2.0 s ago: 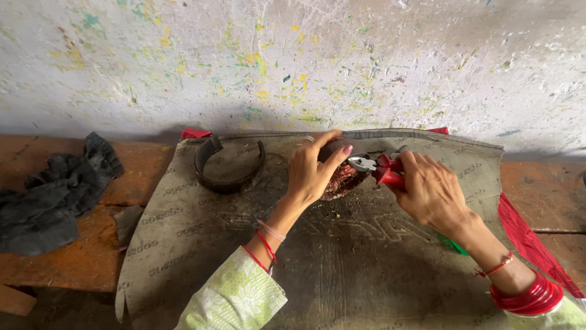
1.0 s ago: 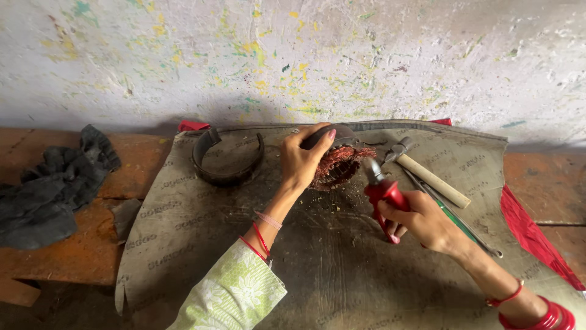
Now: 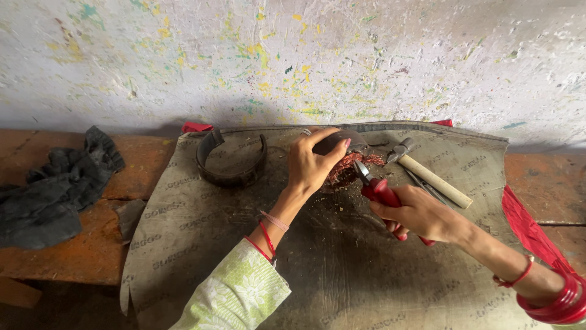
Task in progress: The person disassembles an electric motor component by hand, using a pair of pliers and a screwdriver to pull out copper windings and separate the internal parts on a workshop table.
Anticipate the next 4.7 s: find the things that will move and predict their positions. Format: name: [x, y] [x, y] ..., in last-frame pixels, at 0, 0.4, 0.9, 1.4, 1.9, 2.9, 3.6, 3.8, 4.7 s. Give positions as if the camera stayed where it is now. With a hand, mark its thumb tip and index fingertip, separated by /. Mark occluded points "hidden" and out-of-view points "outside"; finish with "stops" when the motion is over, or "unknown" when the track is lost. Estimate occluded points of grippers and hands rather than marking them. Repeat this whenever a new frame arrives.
red-handled pliers: [382, 194] [388, 198] [387, 200] [364, 206] [392, 202] [375, 201] [374, 202] [375, 192] [375, 187]
right hand: [372, 205]/[387, 223] [378, 207]/[379, 209] [373, 220]/[385, 218] [367, 215]/[357, 217] [390, 194]/[369, 207] [364, 206]/[367, 219] [378, 229]/[362, 214] [381, 212]/[378, 197] [374, 187]/[386, 169]

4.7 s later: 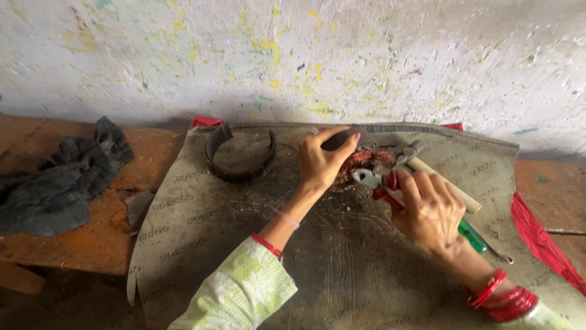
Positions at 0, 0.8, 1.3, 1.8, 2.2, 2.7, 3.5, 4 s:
red-handled pliers: [386, 185] [392, 176] [388, 170] [383, 184] [375, 190] [371, 190] [397, 189] [385, 195]
left hand: [356, 139]/[348, 134] [353, 135]/[343, 127] [354, 136]/[344, 130] [364, 142]/[343, 121] [358, 137]/[348, 127] stops
right hand: [385, 186]/[398, 167] [382, 192]/[401, 153] [379, 186]/[397, 152] [386, 202]/[385, 184] [377, 202]/[383, 188] [371, 191]/[381, 180] [386, 201]/[385, 193] [384, 209]/[385, 224]

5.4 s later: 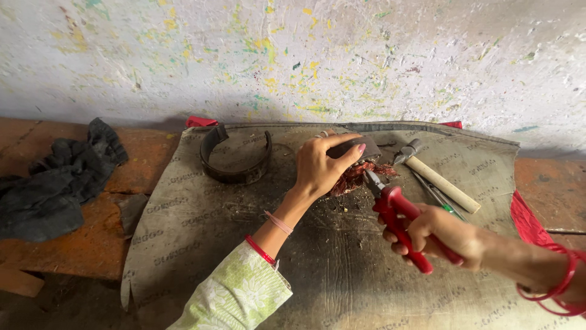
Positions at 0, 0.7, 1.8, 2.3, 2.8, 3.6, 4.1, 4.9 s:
motor stator with copper windings: [349, 163] [347, 163] [345, 164] [349, 167] [346, 166] [338, 162] [332, 158] [346, 159]
red-handled pliers: [396, 208] [383, 195] [389, 207] [391, 214] [377, 214] [400, 145] [405, 149] [405, 149]
left hand: [361, 149]/[357, 139] [350, 138]/[349, 136] [356, 143]/[351, 138] [362, 148]/[354, 139] [354, 146]/[349, 140] [339, 134]/[339, 132] [336, 131]/[339, 130] [350, 161]/[356, 132]
right hand: [415, 244]/[378, 215] [391, 220]/[389, 194] [389, 231]/[382, 218] [380, 221]/[380, 230] [365, 236]/[377, 234] [387, 155]/[406, 146] [352, 162]/[350, 149] [366, 153]/[362, 148]

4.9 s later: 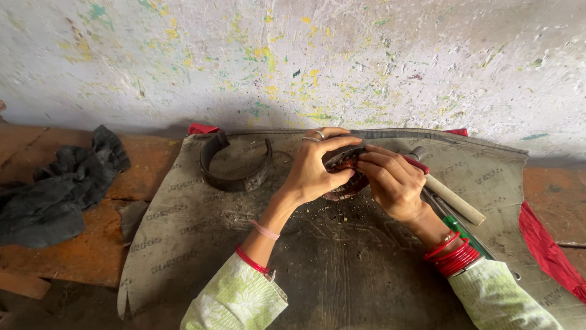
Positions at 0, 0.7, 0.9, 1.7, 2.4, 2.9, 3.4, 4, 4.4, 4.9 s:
motor stator with copper windings: [346, 171] [343, 170] [343, 170] [340, 163] [337, 163] [338, 164] [340, 164] [339, 165] stops
left hand: [351, 173]/[357, 143] [346, 168]/[348, 147] [348, 169]/[349, 156] [342, 160]/[343, 150] [343, 154]/[335, 131] [341, 144]/[329, 144] [343, 142]/[319, 133] [340, 144]/[319, 135] [340, 142]/[320, 136] [337, 139]/[317, 135]
right hand: [367, 165]/[363, 160] [358, 164]/[365, 148] [356, 164]/[363, 153] [379, 154]/[376, 149] [360, 161]/[357, 155] [359, 162]/[360, 158] [350, 169]/[361, 161] [351, 170]/[360, 161] [349, 170]/[357, 170] [357, 165]/[355, 149]

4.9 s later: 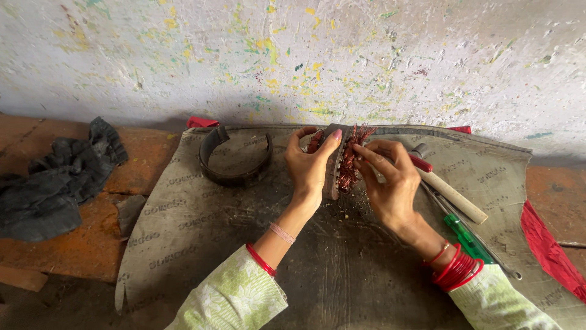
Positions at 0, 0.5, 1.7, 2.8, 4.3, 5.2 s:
motor stator with copper windings: [336, 160] [338, 162] [333, 158] [342, 161] [331, 159] [320, 154]
red-handled pliers: [405, 161] [405, 161] [405, 161] [405, 161] [385, 170] [371, 179]
left hand: [338, 134]/[319, 130] [341, 137]/[320, 129] [325, 130]/[311, 132] [342, 139]/[323, 134] [320, 129]/[317, 131] [323, 132]/[319, 123]
right hand: [358, 161]/[356, 144] [357, 161]/[361, 152] [351, 166]/[353, 157] [363, 158]/[364, 166] [382, 174]/[380, 184] [372, 191]/[372, 200]

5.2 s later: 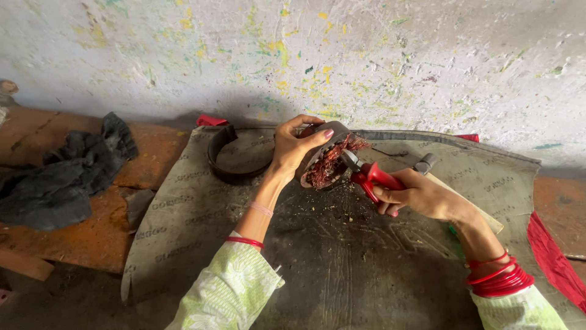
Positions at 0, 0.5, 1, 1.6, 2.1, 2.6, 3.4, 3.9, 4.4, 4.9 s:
motor stator with copper windings: [325, 156] [326, 155] [329, 154] [336, 157] [338, 153] [326, 154] [330, 153] [331, 153] [331, 153] [331, 159]
red-handled pliers: [372, 178] [372, 178] [375, 178] [384, 197] [366, 196] [388, 163] [374, 178] [369, 179] [375, 176] [376, 171]
left hand: [329, 135]/[325, 126] [330, 132]/[326, 122] [335, 131]/[330, 127] [352, 137]/[345, 129] [342, 132]/[337, 129] [327, 131]/[324, 125] [334, 132]/[325, 130] [336, 138]/[320, 132] [339, 139]/[322, 134] [333, 134]/[326, 131]
right hand: [375, 194]/[375, 203] [370, 193]/[377, 203] [372, 196]/[388, 205] [375, 207]/[381, 215] [366, 202]/[354, 210] [381, 171]/[375, 180] [368, 196]/[377, 164] [359, 199]/[378, 163] [379, 198]/[387, 171] [377, 168]/[385, 157]

